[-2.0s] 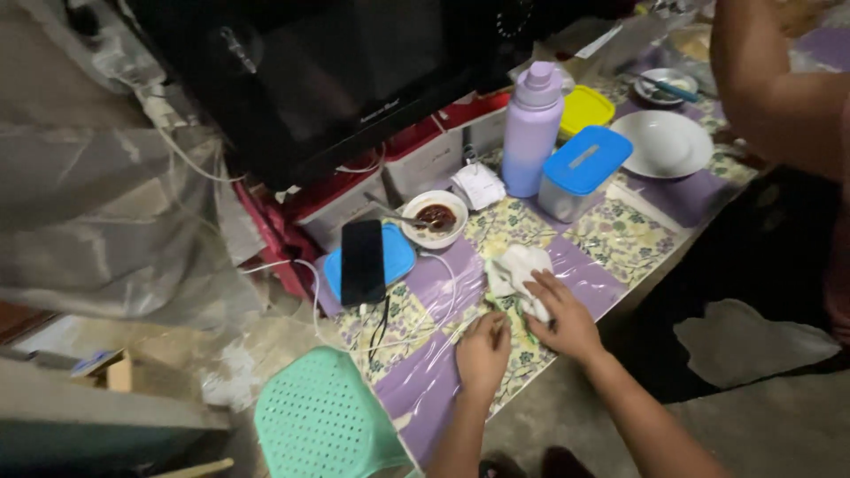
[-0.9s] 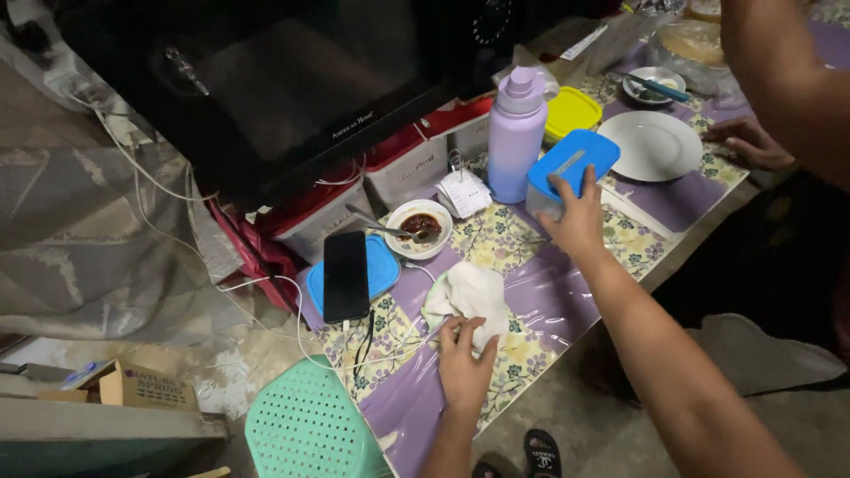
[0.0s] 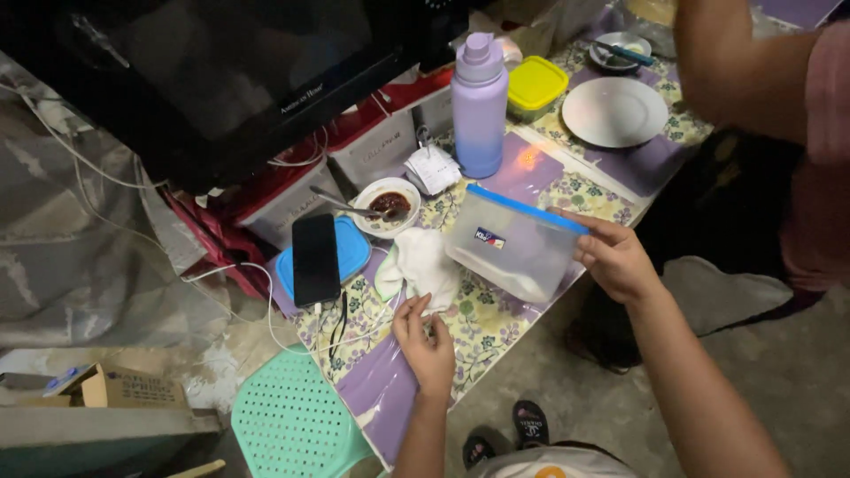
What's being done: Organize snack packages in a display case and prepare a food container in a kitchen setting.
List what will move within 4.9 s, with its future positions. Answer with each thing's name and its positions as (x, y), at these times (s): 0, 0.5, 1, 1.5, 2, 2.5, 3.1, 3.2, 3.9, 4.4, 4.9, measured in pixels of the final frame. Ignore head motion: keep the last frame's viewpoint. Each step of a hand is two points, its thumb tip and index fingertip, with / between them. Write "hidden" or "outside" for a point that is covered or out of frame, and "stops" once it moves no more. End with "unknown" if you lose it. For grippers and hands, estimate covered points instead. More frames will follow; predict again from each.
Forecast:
clear plastic food container: (513, 248) (497, 301) (486, 289) (469, 293) (477, 299) (495, 293) (479, 292) (478, 290) (444, 265) (456, 321) (459, 332)
blue container lid: (527, 210) (501, 256) (483, 252) (463, 271) (451, 260) (537, 205) (483, 238) (478, 237) (545, 214) (498, 219) (490, 219)
small white plastic spoon: hidden hidden hidden hidden hidden (489, 300) (483, 296) (483, 295) (439, 278) (447, 327) (438, 350)
left hand: (437, 319)/(430, 297) (459, 329)/(429, 284) (493, 315)/(443, 262) (492, 324)/(428, 280) (498, 331)/(435, 281) (506, 343)/(442, 283) (505, 333)/(436, 283) (504, 335)/(438, 286) (454, 319)/(396, 269) (461, 375)/(402, 316) (465, 376)/(404, 321)
right hand: (582, 240)/(564, 218) (576, 278)/(554, 257) (561, 275)/(533, 238) (455, 335)/(428, 273) (473, 280)/(448, 244) (573, 181)/(570, 179) (496, 268)/(496, 235) (490, 274)/(488, 240) (595, 182)/(579, 193) (535, 218)/(548, 204) (456, 333)/(446, 323)

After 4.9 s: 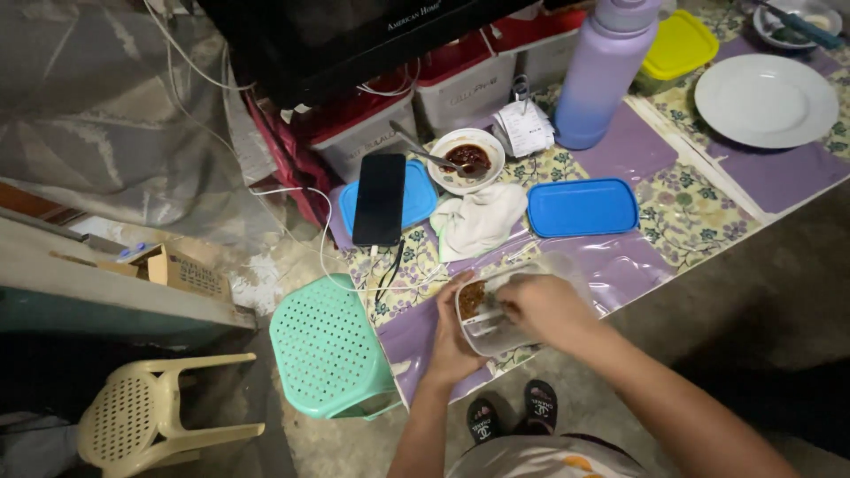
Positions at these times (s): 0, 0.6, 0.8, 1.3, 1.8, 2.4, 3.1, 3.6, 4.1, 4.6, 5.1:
clear plastic food container: (518, 305) (519, 300) (514, 292) (521, 259) (507, 244) (508, 242) (508, 242) (519, 250) (545, 243) (556, 241) (557, 243)
small white plastic spoon: (489, 316) (488, 312) (532, 279) (559, 258) (534, 240) (530, 241) (530, 241) (541, 245) (566, 243) (577, 240) (577, 242)
left hand: (509, 348)/(460, 279) (515, 344)/(462, 277) (517, 341)/(460, 275) (524, 310)/(453, 249) (511, 297)/(440, 241) (495, 297)/(424, 268) (487, 301)/(426, 278) (526, 305)/(444, 264) (549, 290)/(477, 243) (554, 289)/(487, 241) (557, 288)/(488, 241)
right hand: (511, 304)/(503, 292) (511, 317)/(498, 300) (541, 298)/(537, 275) (581, 251)/(597, 253) (602, 258)/(627, 252) (691, 333)/(693, 328) (698, 342)/(691, 335) (616, 306)/(612, 296) (619, 292)/(617, 279) (627, 278)/(631, 261) (656, 270)/(654, 257)

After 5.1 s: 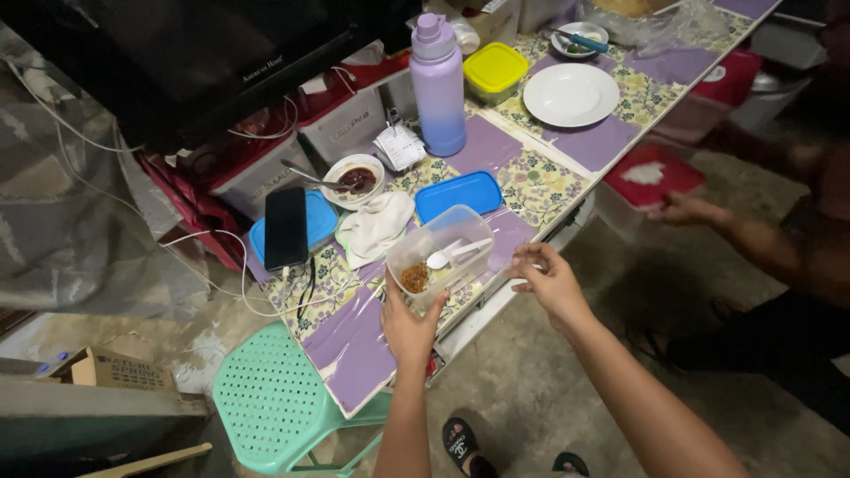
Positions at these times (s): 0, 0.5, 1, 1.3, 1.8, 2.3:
clear plastic food container: (440, 258) (439, 261) (447, 262) (455, 263) (438, 260) (407, 244)
small white plastic spoon: (456, 254) (456, 256) (462, 259) (468, 260) (448, 259) (415, 240)
left hand: (449, 295)/(385, 269) (449, 296)/(385, 271) (453, 305)/(391, 277) (458, 309)/(398, 280) (442, 306)/(383, 277) (414, 290)/(350, 264)
right hand: (519, 261)/(518, 252) (563, 265)/(562, 257) (571, 259)/(568, 252) (525, 231)/(521, 222) (496, 217)/(496, 208) (515, 209)/(520, 192)

